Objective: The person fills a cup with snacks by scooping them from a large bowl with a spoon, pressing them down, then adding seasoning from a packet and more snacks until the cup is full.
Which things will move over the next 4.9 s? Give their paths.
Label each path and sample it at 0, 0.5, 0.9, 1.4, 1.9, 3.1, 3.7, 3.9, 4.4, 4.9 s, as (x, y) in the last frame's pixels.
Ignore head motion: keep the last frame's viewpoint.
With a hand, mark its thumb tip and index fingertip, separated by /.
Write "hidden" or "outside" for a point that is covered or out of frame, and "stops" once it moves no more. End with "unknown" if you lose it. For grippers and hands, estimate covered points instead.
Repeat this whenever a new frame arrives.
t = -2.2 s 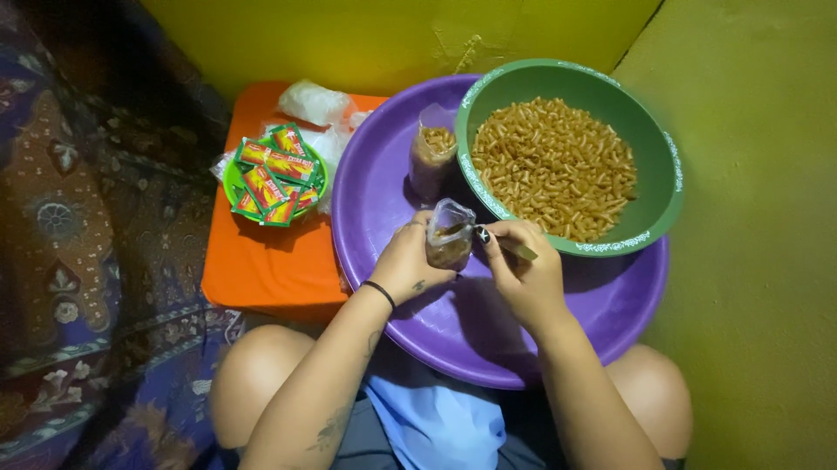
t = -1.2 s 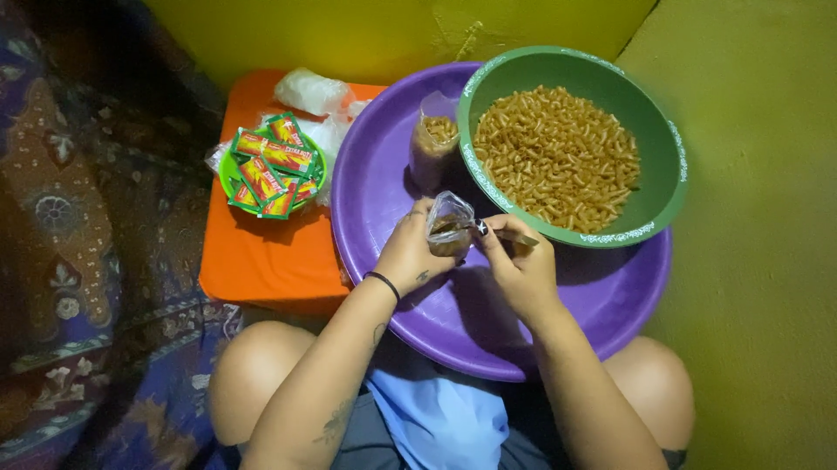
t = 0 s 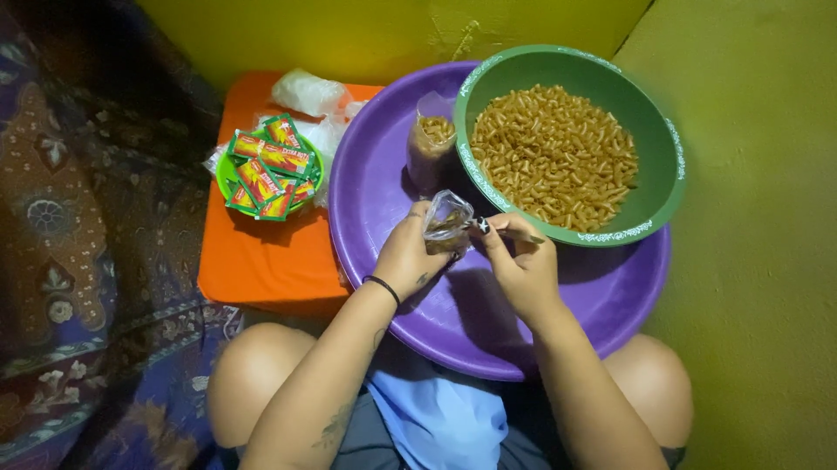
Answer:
clear plastic bag of snacks: (447, 225) (448, 228) (447, 227) (444, 228) (445, 224) (445, 233) (444, 228) (443, 225) (449, 230) (459, 239)
metal spoon: (481, 225) (476, 230) (474, 232) (472, 231) (566, 173) (572, 198) (523, 205) (515, 205) (553, 272) (526, 261)
left hand: (452, 250)/(438, 215) (445, 259)/(431, 212) (452, 257)/(433, 208) (451, 258)/(432, 209) (451, 256)/(429, 202) (439, 214)/(421, 202) (456, 262)/(433, 206) (448, 254)/(432, 204) (454, 259)/(439, 216) (461, 263)/(454, 222)
right hand: (480, 226)/(479, 233) (475, 232)/(475, 239) (473, 232)/(470, 242) (469, 234)/(473, 243) (577, 185)/(573, 164) (600, 185)/(577, 195) (554, 194)/(532, 205) (535, 198)/(515, 199) (572, 253)/(566, 267) (547, 247)/(532, 255)

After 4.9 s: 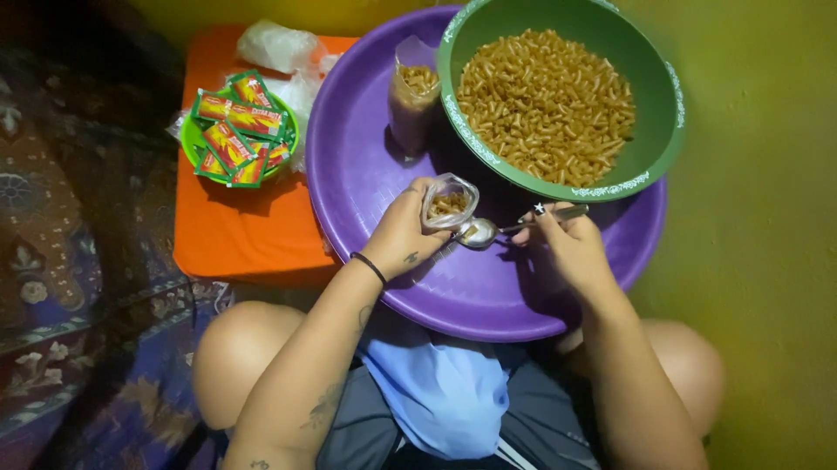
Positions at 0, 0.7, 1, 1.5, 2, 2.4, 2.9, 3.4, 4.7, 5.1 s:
clear plastic bag of snacks: (449, 205) (430, 189) (431, 189) (431, 185) (428, 184) (427, 185) (432, 192) (432, 185) (430, 191) (435, 193)
metal spoon: (521, 226) (514, 173) (497, 171) (485, 174) (462, 196) (457, 199) (461, 205) (464, 195) stops
left hand: (451, 231)/(443, 187) (432, 210)/(419, 172) (438, 210)/(420, 171) (430, 218)/(408, 162) (433, 214)/(414, 164) (436, 216)/(419, 172) (434, 218)/(415, 175) (429, 221)/(410, 165) (436, 222)/(413, 172) (441, 225)/(418, 169)
right hand: (542, 210)/(526, 220) (550, 163)/(532, 171) (507, 172)/(488, 168) (508, 178)/(493, 175) (466, 203)/(462, 202) (465, 211)/(462, 209) (469, 213)/(466, 213) (471, 202)/(467, 197) (475, 202)/(478, 203) (475, 202)/(476, 201)

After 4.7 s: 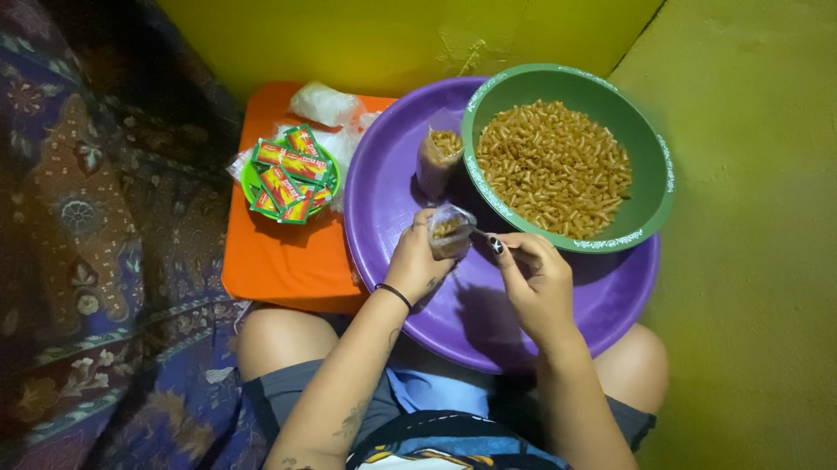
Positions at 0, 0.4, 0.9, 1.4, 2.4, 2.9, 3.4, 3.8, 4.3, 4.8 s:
metal spoon: (487, 236) (486, 239) (482, 250) (472, 251) (563, 208) (555, 198) (556, 201) (565, 197) (510, 216) (541, 262)
right hand: (494, 247)/(496, 248) (494, 247)/(495, 246) (486, 256)/(488, 259) (476, 259)/(478, 258) (619, 213)/(601, 190) (567, 201)/(562, 200) (583, 194)/(569, 197) (601, 188)/(587, 196) (540, 211)/(522, 216) (587, 251)/(576, 264)

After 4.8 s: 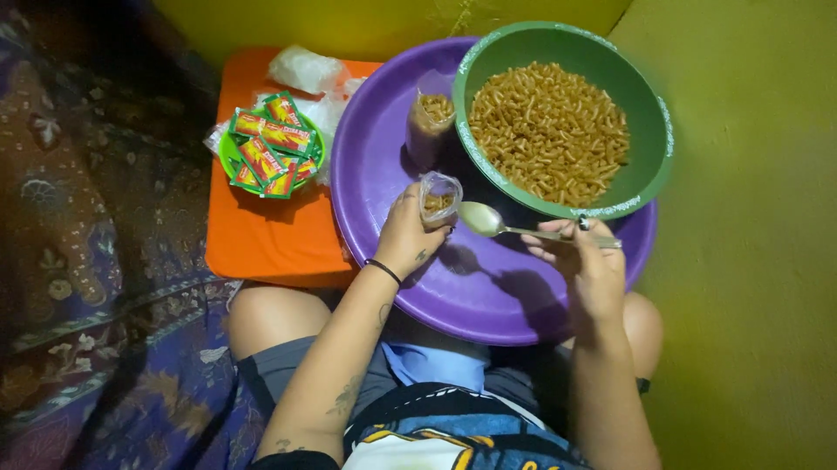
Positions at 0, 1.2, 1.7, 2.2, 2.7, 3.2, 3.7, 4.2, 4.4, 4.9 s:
metal spoon: (538, 232) (575, 296) (515, 261) (512, 295) (517, 212) (470, 210) (475, 215) stops
right hand: (585, 220)/(573, 233) (600, 291)/(598, 288) (551, 244)/(542, 245) (538, 281)/(533, 282) (543, 199)/(541, 195) (479, 215)/(492, 193) (483, 215)/(483, 220) (475, 222)/(470, 225) stops

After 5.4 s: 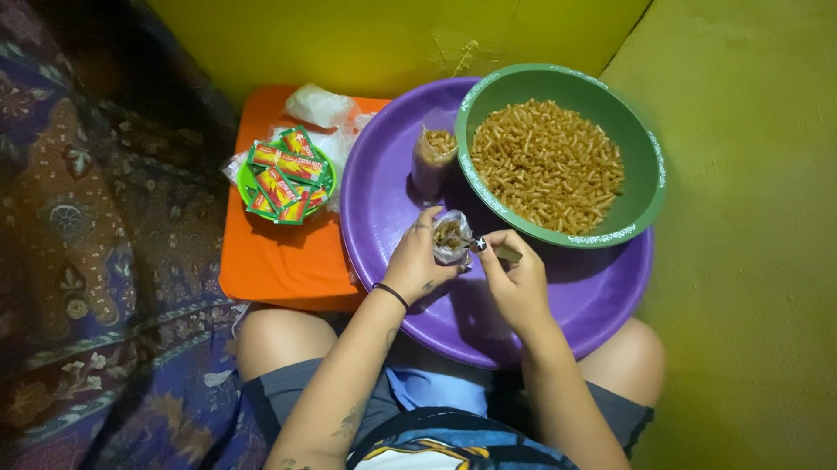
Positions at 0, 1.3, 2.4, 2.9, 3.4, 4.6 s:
metal spoon: (476, 243) (483, 248) (531, 199) (543, 208) (506, 218) (480, 245)
left hand: (458, 267)/(440, 210) (464, 279)/(446, 226) (460, 260)/(433, 219) (455, 256)/(435, 219) (455, 254)/(435, 217) (460, 263)/(443, 226)
right hand: (482, 248)/(480, 250) (487, 249)/(483, 254) (551, 203)/(540, 202) (576, 205)/(562, 213) (529, 225)/(515, 221) (487, 251)/(481, 252)

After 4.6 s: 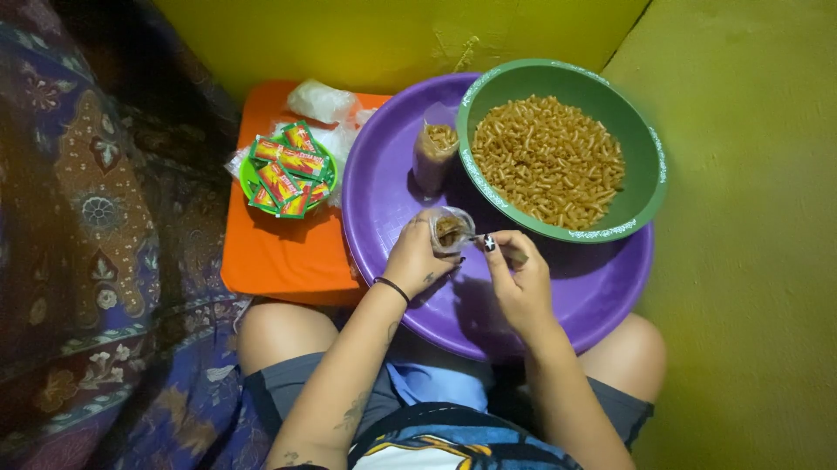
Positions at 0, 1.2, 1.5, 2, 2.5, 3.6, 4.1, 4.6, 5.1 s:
metal spoon: (481, 240) (473, 245) (482, 244) (477, 242) (479, 246) (499, 246) (486, 248) stops
left hand: (460, 258)/(444, 222) (460, 252)/(445, 222) (461, 255)/(444, 221) (455, 259)/(441, 215) (452, 269)/(450, 214) (463, 277)/(447, 219) (462, 275)/(451, 221) (463, 264)/(442, 214) (458, 269)/(440, 218)
right hand: (488, 246)/(481, 247) (480, 250)/(479, 252) (487, 247)/(487, 250) (479, 250)/(481, 250) (484, 250)/(486, 249) (505, 247)/(503, 253) (494, 250)/(494, 254) stops

